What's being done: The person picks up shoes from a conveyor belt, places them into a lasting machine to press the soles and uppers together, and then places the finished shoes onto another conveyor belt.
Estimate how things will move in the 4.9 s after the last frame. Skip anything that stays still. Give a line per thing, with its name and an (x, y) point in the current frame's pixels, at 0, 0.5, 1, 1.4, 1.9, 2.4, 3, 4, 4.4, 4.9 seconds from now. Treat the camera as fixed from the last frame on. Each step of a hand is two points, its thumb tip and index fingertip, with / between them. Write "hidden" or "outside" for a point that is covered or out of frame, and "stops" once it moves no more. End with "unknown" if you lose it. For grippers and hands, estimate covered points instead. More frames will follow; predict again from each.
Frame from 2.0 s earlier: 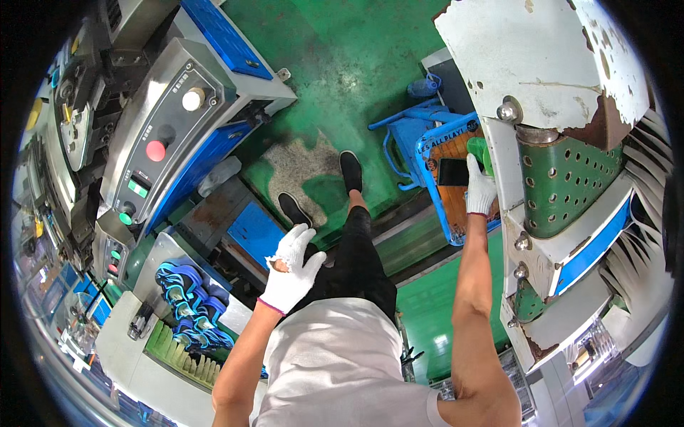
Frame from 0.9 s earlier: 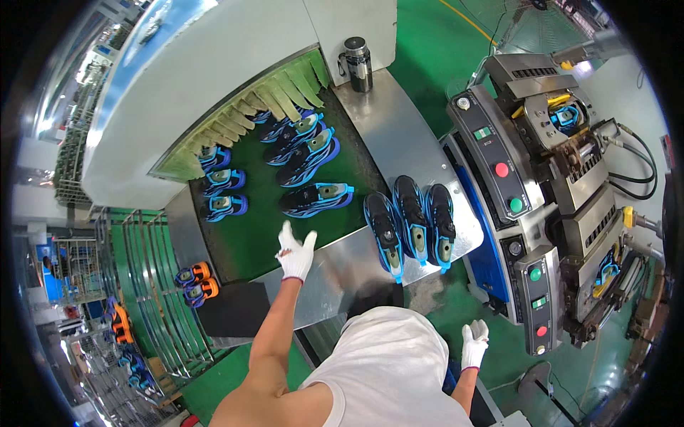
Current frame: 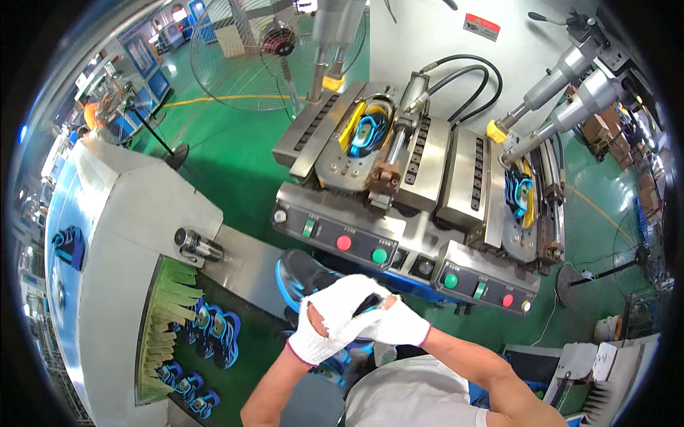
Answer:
black and blue sneaker: (315, 286) (484, 268) (419, 169) (382, 140) (393, 120) (367, 112) stops
black and blue sneaker: (367, 131) (371, 127) (325, 143) (268, 350) (293, 372) (302, 389) (272, 393) (581, 411) (595, 399) (595, 399)
black and blue sneaker: (300, 355) (300, 355) (300, 355) (300, 355) (300, 355) (300, 355) (301, 363) outside hidden hidden
left hand: (375, 309)/(373, 287) (374, 141)/(350, 121) (320, 161)/(288, 141) (272, 362)/(244, 364) (316, 372)/(298, 386) (311, 395)/(314, 399) (276, 406)/(267, 407) (575, 408)/(590, 393) (541, 419)/(551, 406) (189, 373)/(188, 375)
right hand: (356, 330)/(350, 306) (500, 301)/(494, 289) (429, 184)/(426, 175) (374, 129)/(380, 125) (379, 114)/(381, 119) (374, 267)/(361, 240) (308, 367)/(322, 344) outside outside (443, 357)/(451, 340)

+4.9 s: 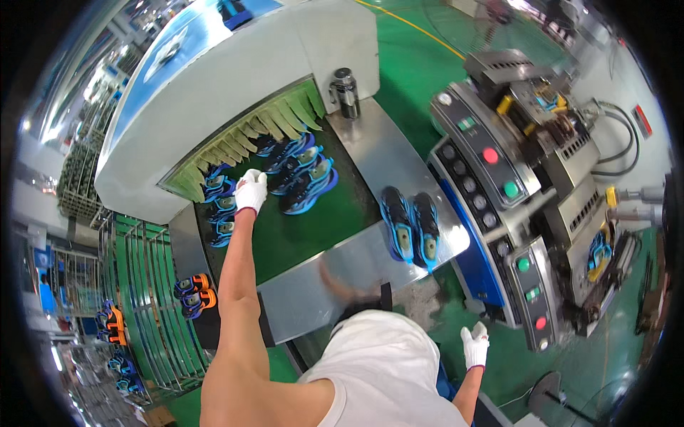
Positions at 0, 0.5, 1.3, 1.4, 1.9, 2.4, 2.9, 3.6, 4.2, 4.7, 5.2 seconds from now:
black and blue sneaker: (598, 254) (598, 254) (598, 254) (598, 254) (598, 248) (494, 248) (373, 232) (381, 244) stops
black and blue sneaker: (310, 187) (323, 186) (557, 320) (549, 341) (548, 356) (603, 262) (601, 260) (619, 254) stops
black and blue sneaker: (297, 171) (297, 171) (297, 171) (297, 171) (297, 171) (297, 171) (297, 171) (312, 178) (354, 205) (510, 233) (553, 236)
left hand: (262, 174)/(259, 176) (321, 182)/(312, 179) (602, 258)/(610, 239) (603, 264)/(605, 245) (601, 248)/(599, 242) (476, 260)/(477, 237) (386, 251)/(366, 242) (316, 166)/(298, 166) (383, 207)/(382, 199) (488, 141)/(487, 112) (492, 171)/(492, 145)
right hand: (464, 330)/(478, 323) (454, 296)/(471, 285) (540, 339)/(539, 332) (529, 358)/(528, 357) (525, 370)/(524, 369) (598, 261)/(601, 265) (596, 255)/(599, 257) (498, 300)/(523, 281) (382, 242)/(398, 212) (516, 265)/(518, 246) (549, 275)/(547, 264)

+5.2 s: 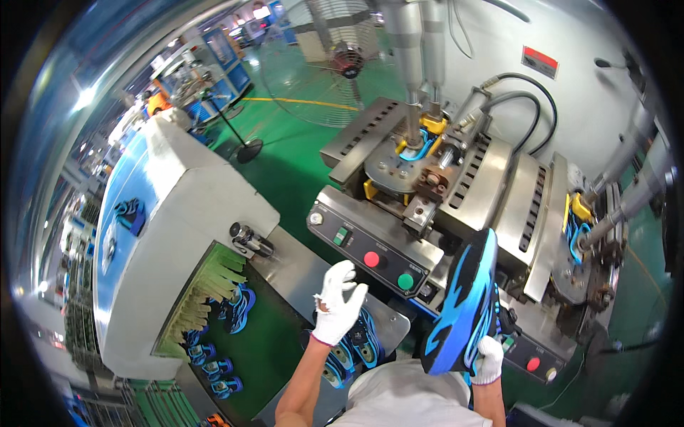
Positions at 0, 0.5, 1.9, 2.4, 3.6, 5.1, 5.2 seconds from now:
black and blue sneaker: (419, 144) (419, 144) (390, 160) (273, 353) (282, 386) hidden hidden
black and blue sneaker: (332, 370) (332, 370) (332, 370) (332, 370) (323, 350) hidden hidden
black and blue sneaker: (467, 304) (459, 308) (464, 251) (421, 175) (412, 149) stops
left hand: (363, 288)/(350, 265) (340, 304)/(330, 284) (384, 174)/(357, 145) (273, 365)/(252, 363) (293, 401)/(289, 402) unknown
right hand: (480, 343)/(474, 332) (466, 344)/(466, 330) (469, 288)/(475, 272) (421, 166)/(424, 164) (330, 374)/(338, 348) unknown

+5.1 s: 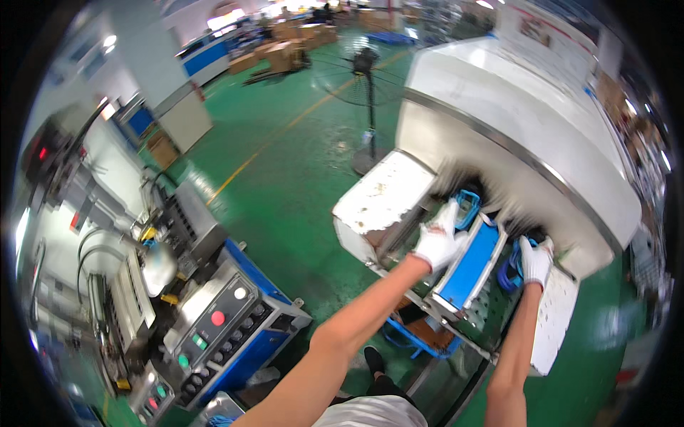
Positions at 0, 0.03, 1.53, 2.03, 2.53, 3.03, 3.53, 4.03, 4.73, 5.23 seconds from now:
black and blue sneaker: (463, 208) (469, 188) stops
black and blue sneaker: (230, 426) (230, 426) (230, 426) (230, 426) (230, 426) (230, 426) (230, 426) (230, 426) outside (268, 391)
black and blue sneaker: (520, 259) (517, 262) hidden (530, 228) stops
black and blue sneaker: (162, 237) (162, 237) (162, 237) (162, 237) (186, 235) (153, 258) outside outside outside (240, 409)
black and blue sneaker: hidden hidden outside (197, 359) (258, 293) (186, 241) (182, 235) (154, 248) stops
left hand: (460, 235)/(447, 203) (455, 245)/(442, 212) outside (157, 354)/(140, 341) (195, 232)/(180, 235) (163, 273)/(153, 274) outside outside outside outside
right hand: (520, 239)/(538, 232) (519, 240)/(538, 232) outside (225, 364)/(223, 349) (286, 322)/(297, 305) (223, 260)/(227, 258) (192, 235)/(198, 231) (220, 335)/(201, 323) outside/(240, 419) (280, 411)/(297, 394)

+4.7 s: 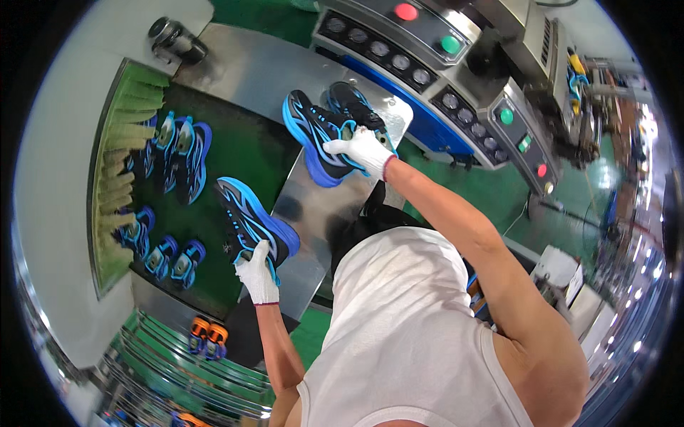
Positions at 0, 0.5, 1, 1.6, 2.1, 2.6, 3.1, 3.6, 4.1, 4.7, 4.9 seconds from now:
black and blue sneaker: (318, 137) (486, 232) (502, 363) hidden hidden hidden hidden hidden hidden hidden hidden
black and blue sneaker: (254, 224) (465, 205) (551, 316) stops
black and blue sneaker: outside outside outside outside outside outside outside outside outside (297, 171) (297, 175)
black and blue sneaker: (196, 162) (196, 162) (196, 162) (196, 162) (196, 162) (233, 166) (459, 109) (542, 111) (501, 5) outside outside
left hand: (263, 243)/(258, 251) (430, 234)/(419, 219) (538, 311)/(553, 298) (489, 259)/(493, 244) (164, 157)/(153, 169) (235, 164)/(227, 160) (470, 0)/outside outside outside (303, 190)/(264, 195) (318, 190)/(283, 202)
right hand: (328, 150)/(342, 138) (477, 257)/(470, 250) (497, 359)/(486, 373) (526, 289)/(531, 290) (459, 209)/(469, 198) (389, 172)/(396, 138) (476, 129)/(462, 108) (550, 148)/(538, 121) (508, 24)/(500, 17) outside outside

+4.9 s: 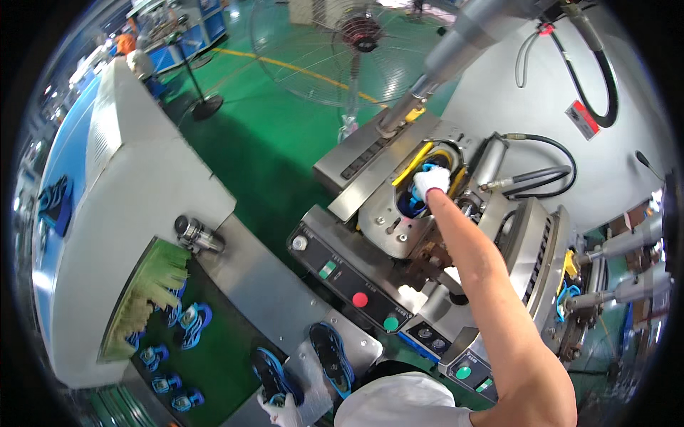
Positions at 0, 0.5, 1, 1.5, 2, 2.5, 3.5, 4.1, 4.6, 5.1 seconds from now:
black and blue sneaker: (331, 358) (331, 358) (337, 351) (365, 417) outside outside hidden outside outside hidden
black and blue sneaker: (276, 377) (273, 368) (289, 367) (342, 388) outside outside hidden outside stops
black and blue sneaker: (565, 302) (565, 302) (565, 302) (565, 302) (565, 302) (565, 302) (565, 302) (565, 302) (545, 305) (546, 331)
black and blue sneaker: (423, 187) (439, 183) stops
black and blue sneaker: (187, 400) (187, 400) (187, 400) hidden hidden hidden (190, 399) (376, 404) outside (531, 399)
left hand: (289, 391)/(262, 389) (294, 383)/(275, 384) (298, 391)/(276, 377) (323, 413)/(313, 394) outside outside (180, 395)/(179, 394) outside (538, 310)/(536, 283) (526, 328)/(523, 307)
right hand: (427, 176)/(432, 173) (399, 280)/(416, 243) (337, 369)/(358, 349) outside/(382, 423) outside outside (395, 425)/(410, 412) (375, 426)/(386, 407) outside (522, 413)/(520, 410)

